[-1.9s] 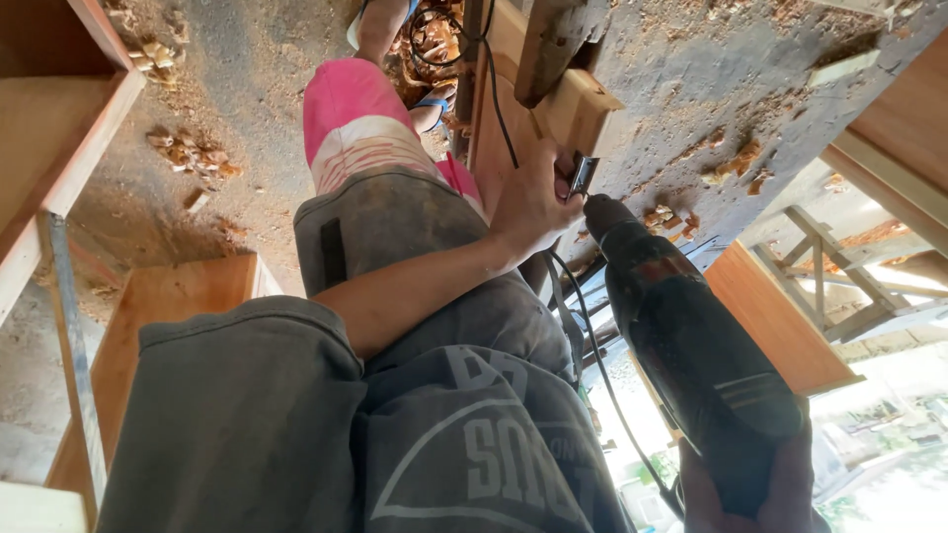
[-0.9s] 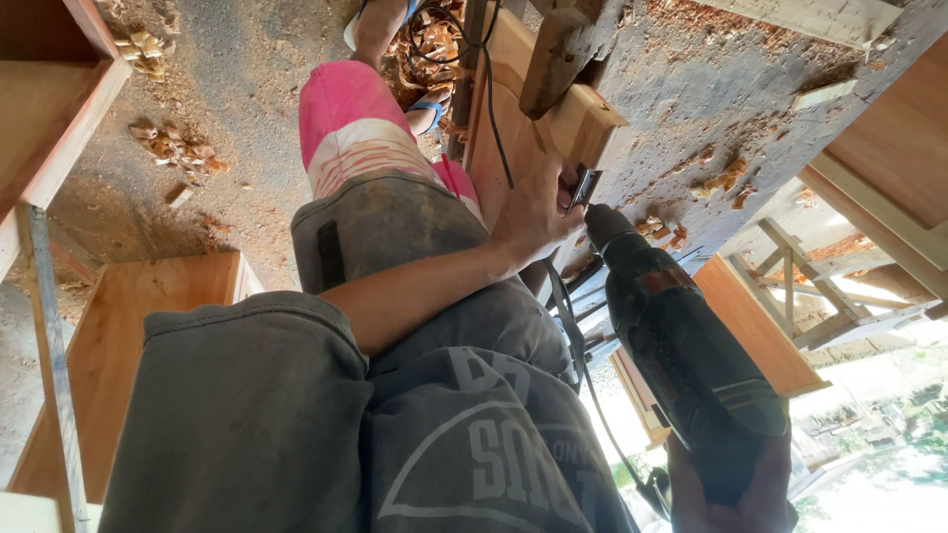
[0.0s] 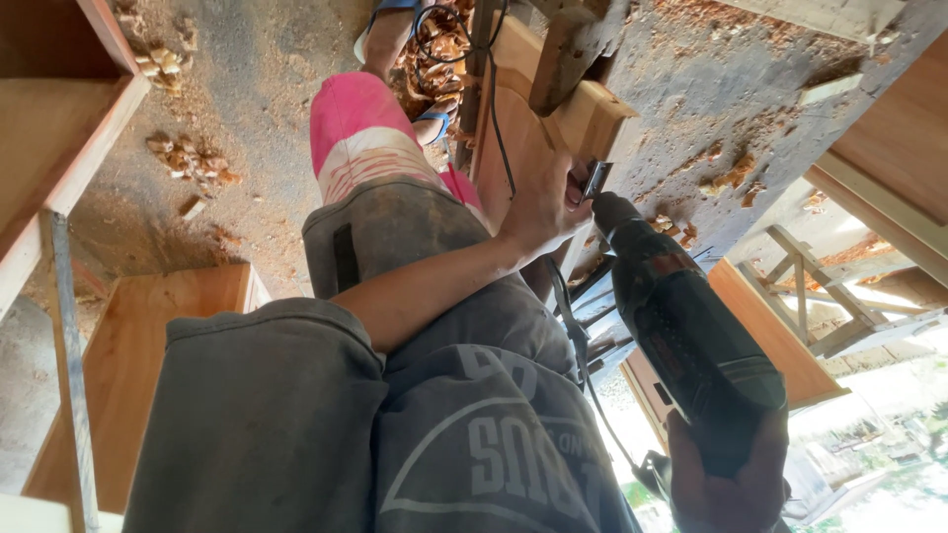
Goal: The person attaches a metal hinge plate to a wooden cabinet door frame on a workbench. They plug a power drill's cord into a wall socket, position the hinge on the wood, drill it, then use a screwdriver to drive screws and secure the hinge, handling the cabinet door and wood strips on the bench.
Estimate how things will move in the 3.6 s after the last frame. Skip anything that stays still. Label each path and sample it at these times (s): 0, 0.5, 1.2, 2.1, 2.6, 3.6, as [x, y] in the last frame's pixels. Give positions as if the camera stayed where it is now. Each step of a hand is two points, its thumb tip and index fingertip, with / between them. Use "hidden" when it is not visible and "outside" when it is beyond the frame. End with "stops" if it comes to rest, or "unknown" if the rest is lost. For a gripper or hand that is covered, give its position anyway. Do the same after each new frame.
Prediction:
teal corded power drill: [686, 329] [807, 384] [739, 218] stops
left hand: [594, 205]/[579, 177] [589, 202]/[575, 173] [570, 163]/[562, 133] [569, 100]/[561, 75] [600, 138]/[588, 116] outside
right hand: [677, 422]/[773, 380] [773, 478]/[838, 451] [699, 244]/[702, 223] [622, 315]/[634, 302] [633, 326]/[650, 308] [769, 103]/[813, 87]

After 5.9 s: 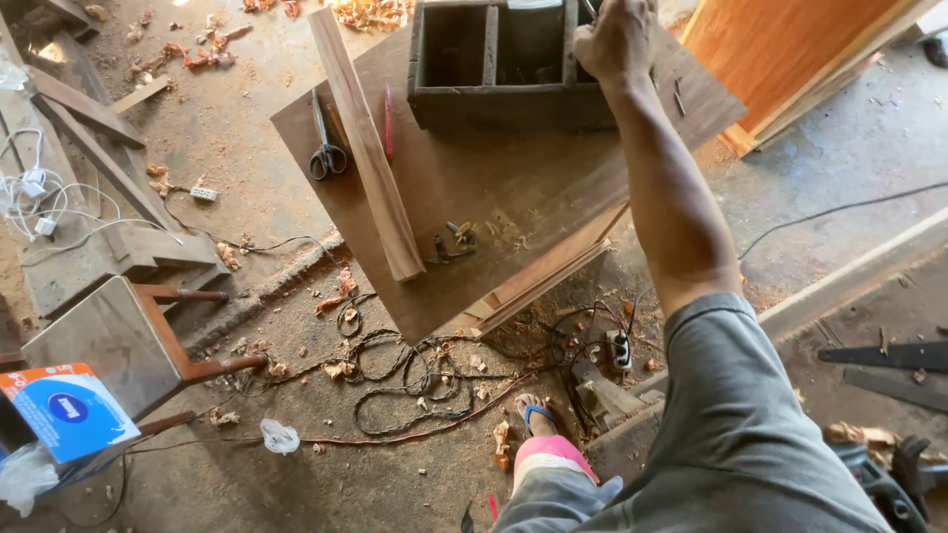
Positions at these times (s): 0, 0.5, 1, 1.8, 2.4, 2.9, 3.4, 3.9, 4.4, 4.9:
small clear plastic bag of screws: [533, 4] [529, 25] [591, 95] outside outside outside outside outside outside outside
right hand: [595, 10]/outside outside [620, 108]/[617, 111] outside outside outside outside outside outside outside

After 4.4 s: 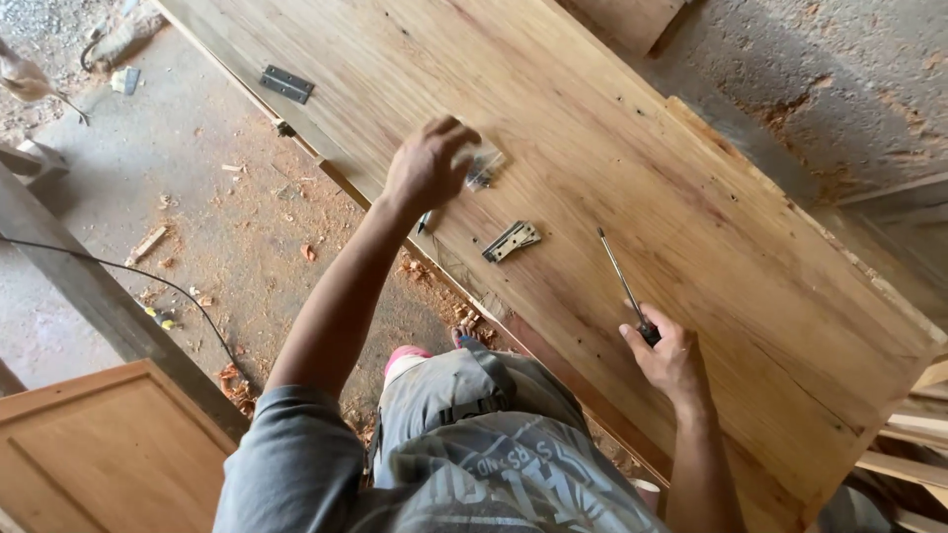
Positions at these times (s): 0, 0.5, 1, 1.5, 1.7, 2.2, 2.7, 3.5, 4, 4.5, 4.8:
black-handled screwdriver: [633, 299] [639, 297] [641, 290] [588, 272] [523, 269] [257, 363] [111, 516] outside outside outside outside
small clear plastic bag of screws: [481, 163] [464, 147] [464, 147] [464, 147] [464, 147] [464, 147] hidden hidden hidden hidden hidden
small metal screw: hidden hidden hidden hidden [462, 279] [268, 390] outside outside outside outside outside
left hand: [472, 160]/[478, 145] [490, 180]/[488, 165] [501, 178]/[501, 179] [512, 276]/[516, 273] [460, 289]/[463, 286] [267, 390]/[277, 380] outside outside outside outside outside
right hand: [624, 327]/[635, 304] [627, 323]/[637, 302] [631, 318]/[638, 298] [555, 289]/[557, 271] [497, 290]/[494, 269] [256, 393]/[258, 386] outside/[148, 529] outside outside outside outside

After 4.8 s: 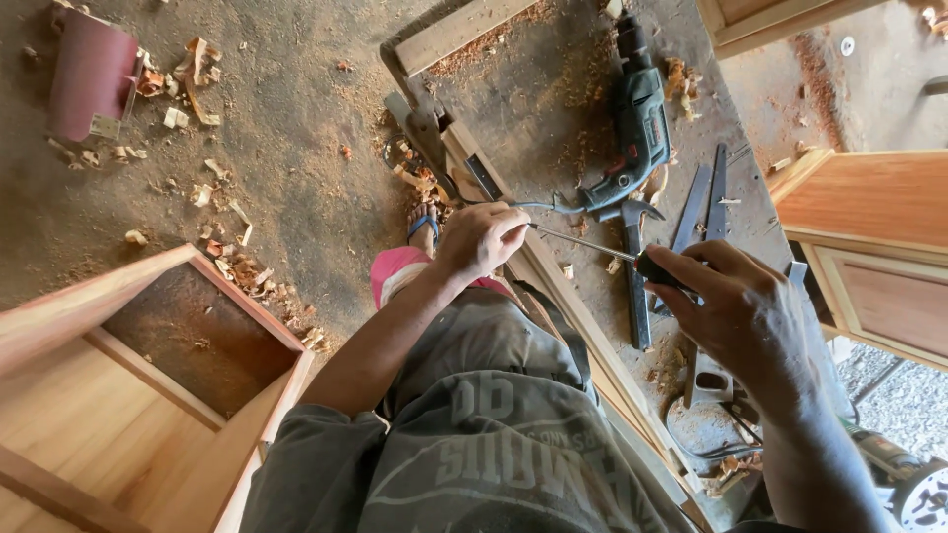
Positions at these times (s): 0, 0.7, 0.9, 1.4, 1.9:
black-handled screwdriver: [628, 258] [535, 148] [517, 139] [517, 148] [504, 151]
small metal screw: [530, 225] [492, 159] [485, 158] [460, 158] [465, 169]
left hand: [526, 227]/[525, 220] [472, 169]/[485, 158] [466, 167]/[478, 156] [460, 157]/[453, 150] [488, 174]/[488, 189]
right hand: [648, 285]/[648, 250] [555, 166]/[561, 142] [536, 152]/[538, 121] [531, 167]/[539, 124] [525, 159]/[538, 125]

